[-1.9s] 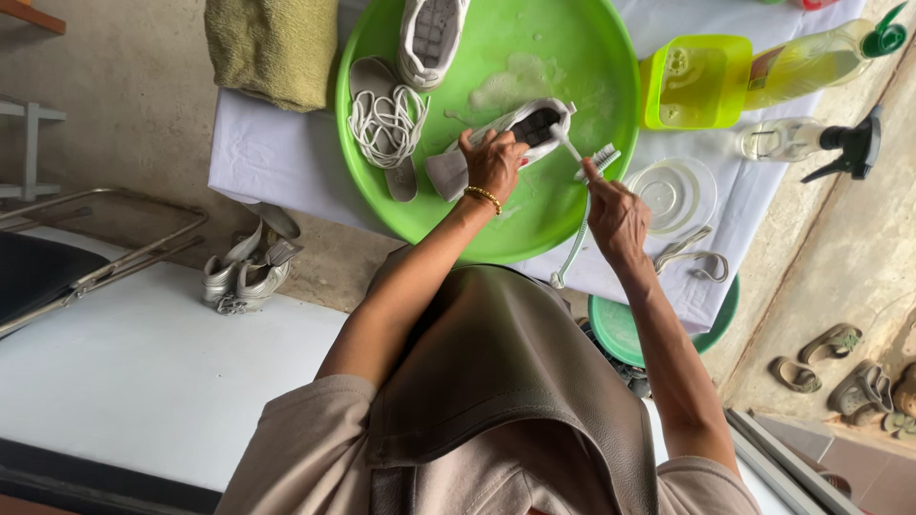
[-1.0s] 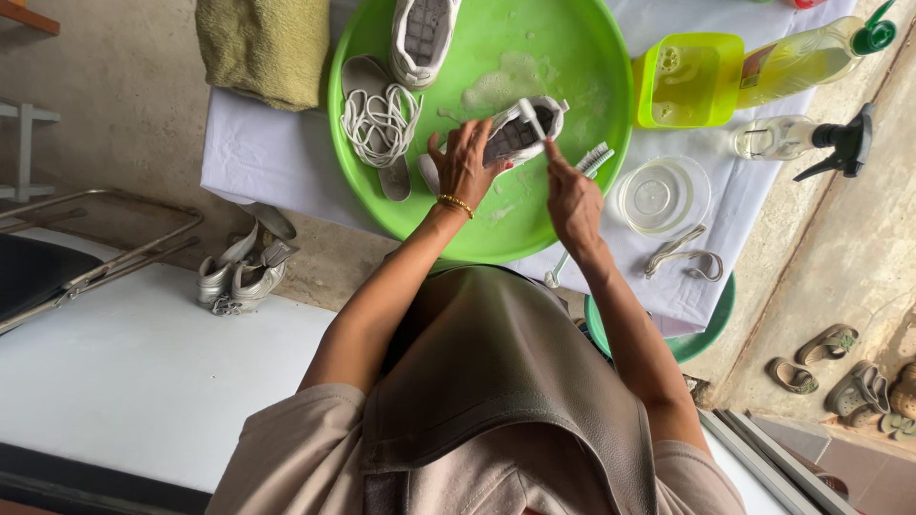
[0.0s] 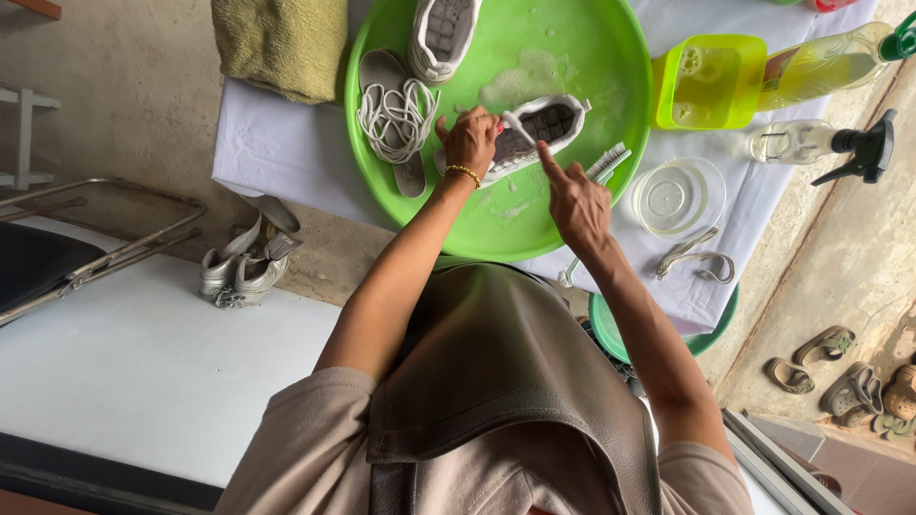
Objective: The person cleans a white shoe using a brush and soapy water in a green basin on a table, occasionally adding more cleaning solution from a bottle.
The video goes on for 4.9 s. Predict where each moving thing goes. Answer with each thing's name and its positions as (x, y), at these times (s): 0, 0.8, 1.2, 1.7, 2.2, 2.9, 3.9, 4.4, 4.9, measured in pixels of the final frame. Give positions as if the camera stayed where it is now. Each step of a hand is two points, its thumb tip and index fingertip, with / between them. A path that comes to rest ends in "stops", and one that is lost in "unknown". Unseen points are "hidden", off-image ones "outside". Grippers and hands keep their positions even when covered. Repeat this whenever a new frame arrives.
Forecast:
white sneaker: (512, 140) (513, 141) (513, 142) (510, 142) (505, 145) (505, 146) (541, 113) (524, 91) (524, 96)
white and blue toothbrush: (532, 140) (544, 128) (551, 128) (539, 136) (697, 111) (584, 151) (619, 145) (583, 180) (585, 161)
left hand: (496, 123)/(497, 131) (490, 128)/(495, 138) (495, 128)/(495, 135) (494, 129)/(495, 137) (504, 134)/(506, 125) (531, 152)/(532, 161) (543, 137)/(544, 142) (553, 148)/(563, 153) (548, 151)/(563, 150)
right hand: (562, 171)/(550, 144) (574, 153)/(568, 126) (568, 161)/(566, 131) (557, 164)/(554, 139) (706, 121)/(699, 123) (595, 189)/(587, 162) (614, 181)/(621, 158) (577, 215)/(586, 191) (572, 201)/(583, 178)

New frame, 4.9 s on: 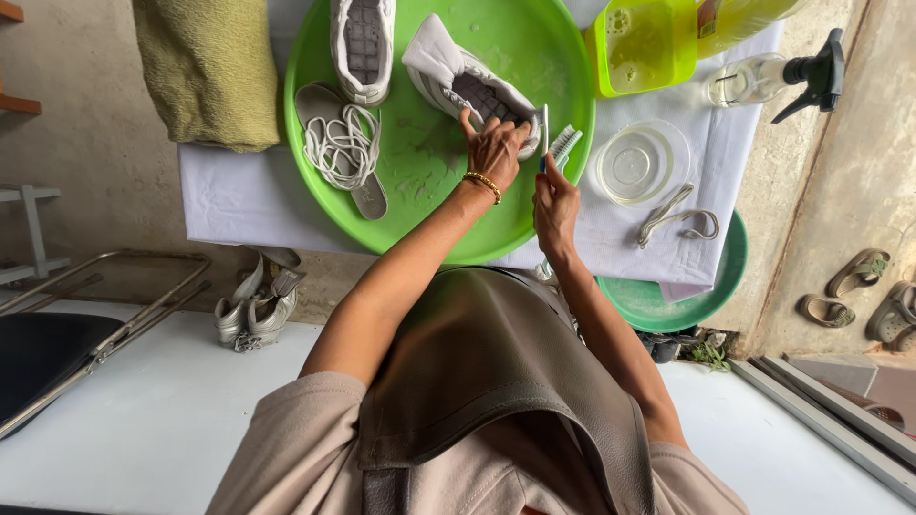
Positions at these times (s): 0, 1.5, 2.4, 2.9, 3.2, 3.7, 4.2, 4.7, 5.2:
white and blue toothbrush: (545, 143) (556, 165) (527, 163) (641, 70) (648, 72) (543, 152) (531, 160) (527, 162) (523, 163)
left hand: (509, 140)/(523, 136) (511, 141)/(514, 121) (487, 143)/(492, 151) (498, 155)/(497, 146) (493, 143)/(496, 151) (485, 157)/(479, 123) stops
right hand: (541, 184)/(548, 159) (558, 209)/(563, 182) (551, 190)/(543, 166) (639, 111)/(639, 93) (653, 74)/(652, 80) (555, 186)/(547, 161) (546, 192)/(538, 166) stops

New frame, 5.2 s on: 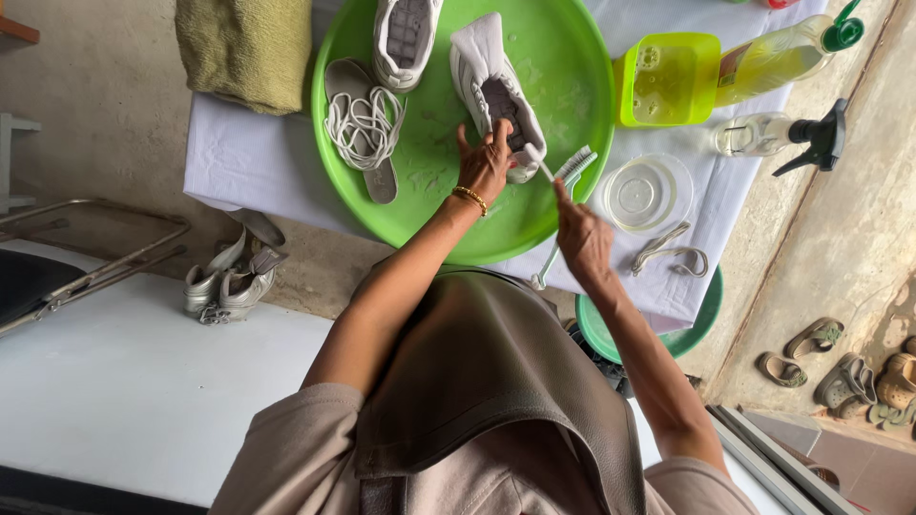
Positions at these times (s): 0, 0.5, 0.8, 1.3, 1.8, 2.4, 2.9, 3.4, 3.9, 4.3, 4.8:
white sneaker: (497, 100) (496, 99) (497, 100) (499, 99) (494, 95) (520, 71) (499, 68) (458, 105) (458, 114) stops
white and blue toothbrush: (548, 173) (548, 175) (557, 165) (559, 166) (671, 103) (675, 91) (646, 84) (500, 143) (505, 157) (480, 148) (484, 150)
left hand: (510, 157)/(510, 130) (510, 157)/(510, 130) (515, 156)/(512, 132) (517, 153)/(514, 129) (525, 163)/(519, 162) (506, 57)/(505, 64) (462, 60)/(476, 52) (415, 122)/(424, 106) (411, 136)/(422, 122) (413, 135)/(425, 120) (416, 137)/(430, 124)
right hand: (562, 203)/(558, 178) (567, 204)/(563, 178) (569, 201)/(565, 176) (571, 202)/(567, 177) (665, 145)/(671, 121) (682, 100)/(677, 113) (646, 127)/(650, 102) (502, 186)/(508, 158) (505, 193)/(511, 165) (491, 198)/(497, 170) (497, 198)/(503, 171)

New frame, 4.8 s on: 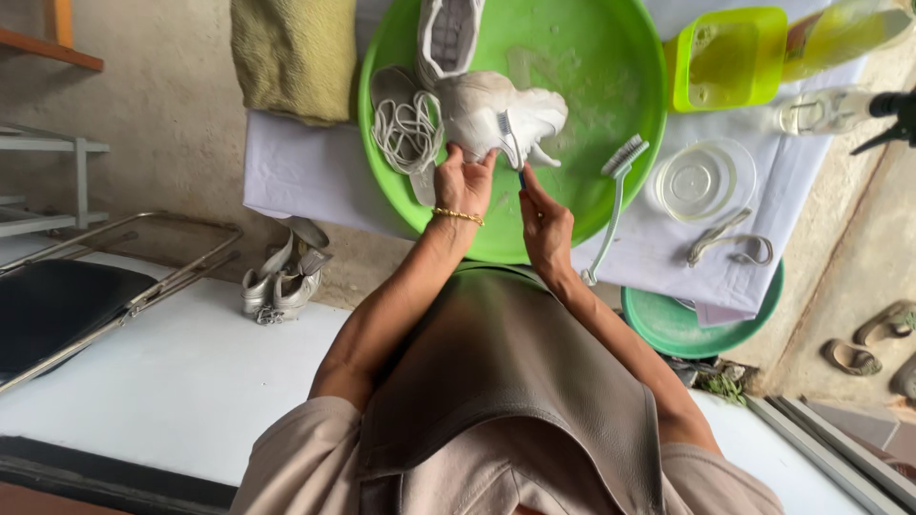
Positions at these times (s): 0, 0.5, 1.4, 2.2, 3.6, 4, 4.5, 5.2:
white sneaker: (497, 116) (492, 121) (484, 134) (480, 136) (488, 149) (487, 136) (487, 132) (494, 132)
white and blue toothbrush: (517, 150) (519, 158) (548, 154) (542, 152) (526, 153) (709, 86) (662, 108) (524, 159)
left hand: (450, 141)/(463, 127) (442, 144)/(458, 130) (445, 168)/(455, 151) (440, 175)/(449, 157) (423, 155)/(453, 153) (442, 149)/(466, 137) (448, 146)/(474, 129) (454, 149)/(482, 133)
right hand: (532, 198)/(537, 170) (534, 203)/(540, 174) (542, 189)/(549, 162) (537, 189)/(542, 163) (536, 186)/(534, 160) (711, 113)/(709, 103) (677, 147)/(671, 128) (536, 200)/(534, 172)

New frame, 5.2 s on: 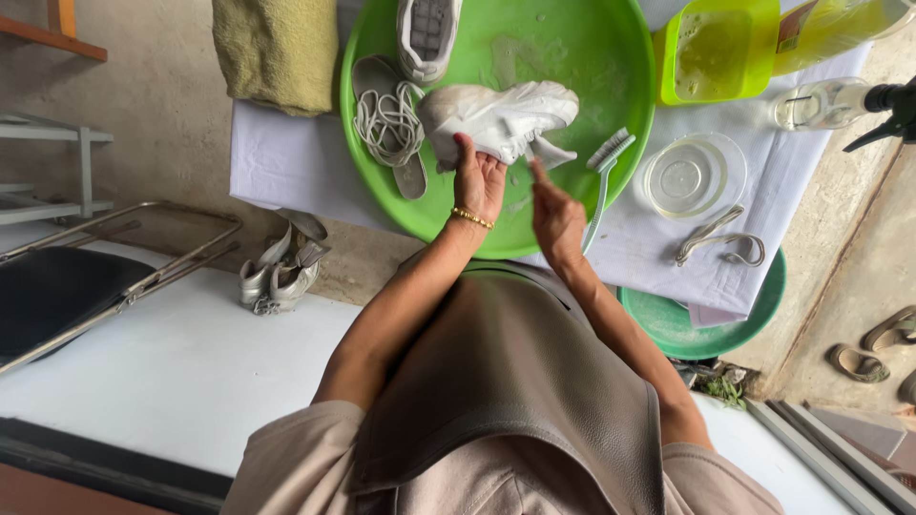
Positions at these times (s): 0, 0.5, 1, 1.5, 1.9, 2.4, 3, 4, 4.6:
white sneaker: (497, 122) (494, 125) (493, 125) (491, 126) (512, 140) (503, 136) stops
white and blue toothbrush: (527, 149) (527, 148) (533, 142) (524, 141) (602, 120) (572, 132) (698, 78) (554, 115) (552, 124)
left hand: (455, 138)/(485, 122) (453, 147)/(489, 130) (449, 155)/(488, 137) (445, 159)/(481, 139) (455, 170)/(488, 154) (527, 126)/(513, 135) (539, 148)/(525, 98) (510, 145)/(502, 105) (502, 153)/(505, 105)
right hand: (538, 190)/(537, 162) (532, 187)/(533, 159) (541, 183)/(544, 154) (533, 185)/(535, 156) (596, 155)/(588, 147) (571, 159)/(576, 139) (708, 96)/(701, 85) (552, 164)/(559, 135) (547, 173)/(559, 144)

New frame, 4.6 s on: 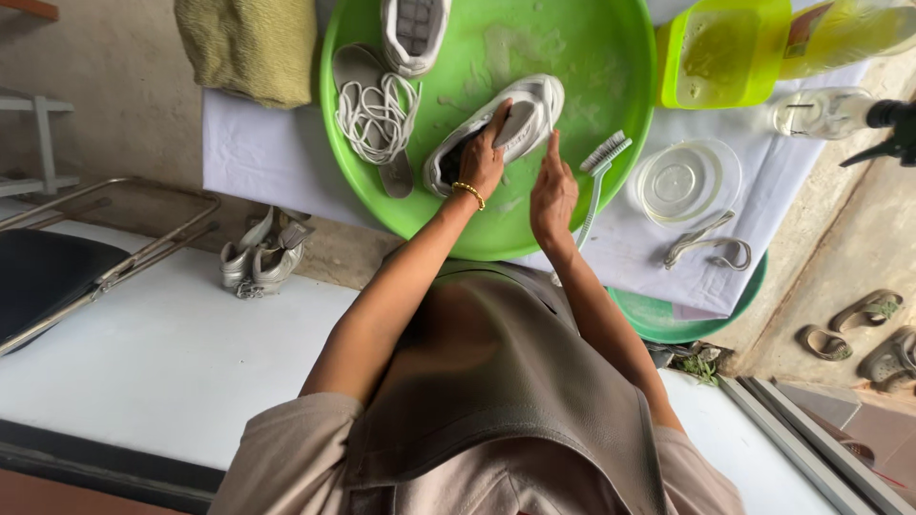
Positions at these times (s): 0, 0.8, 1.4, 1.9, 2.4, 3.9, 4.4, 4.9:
white and blue toothbrush: (551, 120) (548, 168) (547, 121) (542, 120) (531, 125) (556, 113) (549, 163) (559, 124)
left hand: (498, 147)/(503, 98) (509, 131)/(512, 98) (481, 156)/(473, 153) (485, 159)/(480, 156) (485, 161)/(480, 160) (486, 158)/(480, 156) (485, 153)/(479, 151) (479, 150)/(474, 147)
right hand: (544, 170)/(557, 141) (549, 204)/(557, 174) (558, 150)/(554, 122) (545, 162)/(543, 133) (540, 160)/(535, 131) (560, 171)/(567, 134) (552, 196)/(562, 163) (564, 179)/(572, 142)

